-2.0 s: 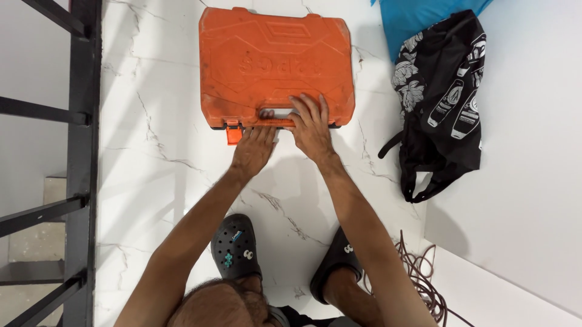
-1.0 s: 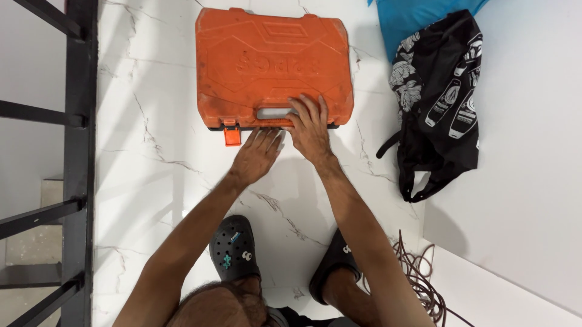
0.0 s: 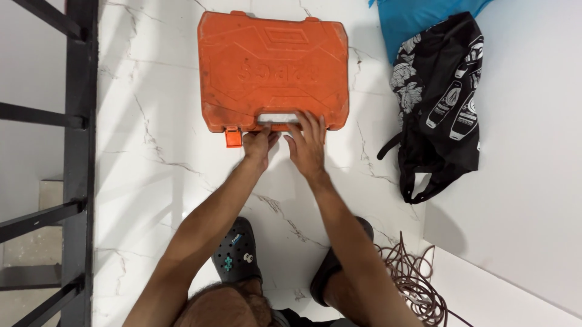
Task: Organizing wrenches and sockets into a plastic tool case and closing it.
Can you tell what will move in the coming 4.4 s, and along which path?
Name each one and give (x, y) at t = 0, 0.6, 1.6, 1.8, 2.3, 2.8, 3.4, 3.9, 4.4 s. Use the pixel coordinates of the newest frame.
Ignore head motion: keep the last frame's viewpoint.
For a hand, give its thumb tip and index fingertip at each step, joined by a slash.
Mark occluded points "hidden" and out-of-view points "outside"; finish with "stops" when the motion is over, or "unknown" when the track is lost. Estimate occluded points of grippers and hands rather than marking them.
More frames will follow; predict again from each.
left hand: (268, 123)/(270, 123) (271, 120)/(273, 120) (271, 120)/(272, 122) (271, 121)/(271, 121) (271, 121)/(273, 127) (273, 120)/(278, 139) (274, 130)/(280, 119) stops
right hand: (286, 136)/(290, 126) (319, 139)/(333, 133) (328, 131)/(331, 131) (331, 136)/(331, 130) (328, 129)/(327, 128) (327, 129)/(325, 125) (326, 130)/(327, 128) stops

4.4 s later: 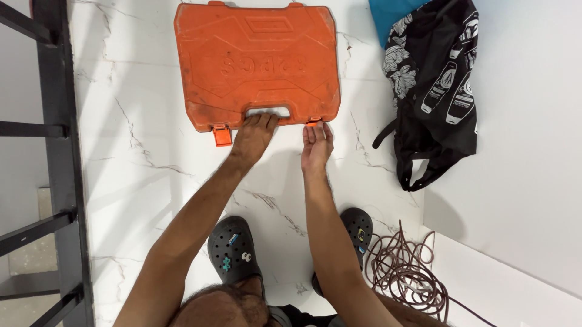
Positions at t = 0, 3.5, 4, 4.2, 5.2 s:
orange plastic tool case: (257, 66) (259, 44) (260, 45) (260, 45) (265, 52)
right hand: (321, 123)/(323, 120) outside outside outside (334, 61)/(318, 38)

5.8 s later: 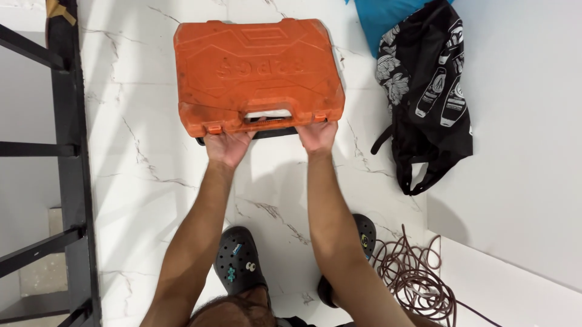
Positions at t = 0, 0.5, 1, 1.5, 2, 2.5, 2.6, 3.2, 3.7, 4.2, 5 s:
left hand: (210, 114)/(230, 101) (206, 113)/(229, 99) (205, 115)/(230, 100) (208, 125)/(225, 108) (216, 132)/(227, 125) (214, 139)/(234, 143) (222, 139)/(238, 146) (265, 127)/(266, 128) (265, 126)/(267, 128) (288, 126)/(284, 128) (287, 125)/(281, 126)
right hand: (333, 104)/(318, 89) (332, 111)/(324, 100) (329, 113)/(324, 104) (348, 98)/(325, 94) (337, 97)/(326, 95) (330, 104)/(333, 102) (329, 108)/(337, 105) (320, 136)/(324, 131) (317, 133)/(311, 131) (319, 134)/(311, 130) (315, 122)/(305, 126)

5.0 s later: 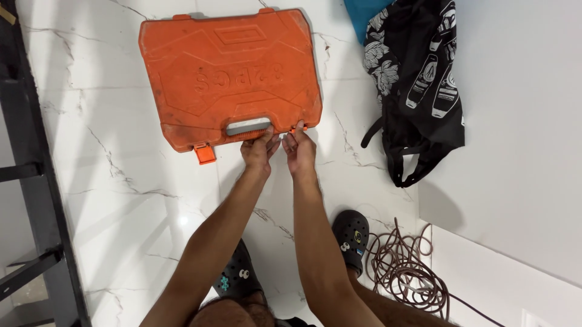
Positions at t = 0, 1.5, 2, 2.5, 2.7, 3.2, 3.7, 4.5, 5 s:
orange plastic tool case: (231, 78) (232, 85) (233, 86) (231, 87) stops
left hand: (271, 127)/(266, 127) (207, 161)/(200, 159) (204, 159)/(199, 156) (208, 154)/(196, 155) (209, 156)/(198, 154) (196, 156)/(202, 150) (196, 147)/(201, 155) (197, 148)/(196, 161) (199, 129)/(199, 148)
right hand: (303, 122)/(292, 125) (306, 125)/(297, 129) (309, 127)/(298, 129) (308, 129)/(297, 129) (307, 129)/(296, 128) (306, 129)/(295, 129) (306, 132)/(298, 130) (301, 131)/(301, 136) (297, 113)/(295, 119)

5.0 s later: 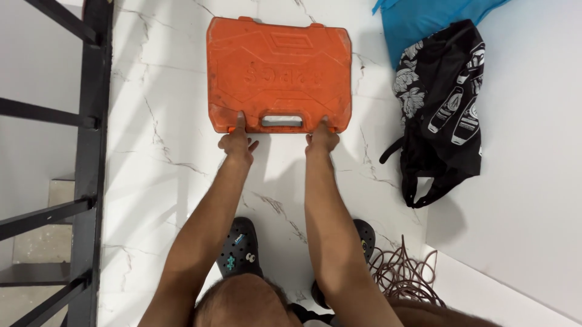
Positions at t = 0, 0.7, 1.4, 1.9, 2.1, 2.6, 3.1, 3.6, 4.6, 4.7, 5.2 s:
orange plastic tool case: (279, 77) (280, 78) (276, 82) (260, 93) (254, 96) (261, 104) (262, 122) stops
dark grey Lotus tool case: hidden hidden hidden hidden hidden outside outside outside outside outside (247, 25)
left hand: (241, 113)/(235, 131) (241, 113)/(235, 125) (264, 128)/(270, 126) (233, 126)/(238, 124) (230, 131)/(237, 132) (228, 49)/(224, 45) outside (237, 7)/outside (256, 59)/(258, 48) (257, 72)/(259, 59) (255, 121)/(253, 100)
right hand: (327, 116)/(323, 122) (325, 118)/(320, 120) (283, 141)/(284, 124) (313, 122)/(331, 111) (310, 116)/(328, 101) (245, 100)/(258, 73) (235, 105)/(247, 68) (237, 108)/(242, 75) (252, 153)/(250, 126) (256, 161)/(255, 136) (339, 141)/(353, 132)

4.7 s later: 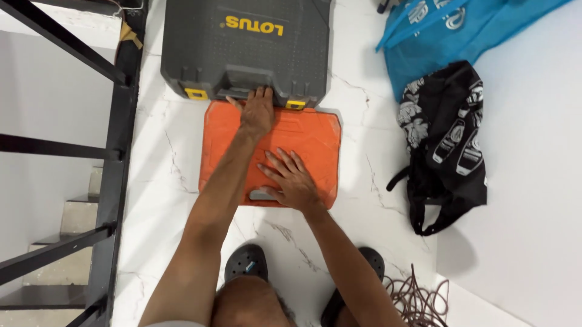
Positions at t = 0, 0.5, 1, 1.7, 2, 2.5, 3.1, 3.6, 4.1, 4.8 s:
orange plastic tool case: (270, 155) (270, 155) (285, 172) (274, 187) (265, 155) (263, 90) (262, 77) (259, 56) (257, 56) (301, 75)
dark grey Lotus tool case: (247, 41) (256, 64) (256, 64) (256, 64) (256, 64) (256, 64) (256, 64) (258, 65) (258, 68) (309, 93)
left hand: (265, 104)/(268, 91) (262, 149)/(260, 130) (232, 166)/(216, 148) (218, 190)/(199, 160) (198, 154)/(173, 121) (202, 71)/(178, 42) (198, 74)/(174, 53) (188, 59)/(171, 49) (196, 70)/(180, 58) (254, 94)/(233, 75)
right hand: (262, 188)/(261, 164) (343, 169)/(358, 160) (345, 169)/(343, 158) (336, 187)/(341, 168) (337, 156)/(345, 132) (334, 78)/(339, 58) (332, 87)/(344, 70) (339, 81)/(343, 72) (340, 82)/(344, 73) (384, 109)/(386, 98)

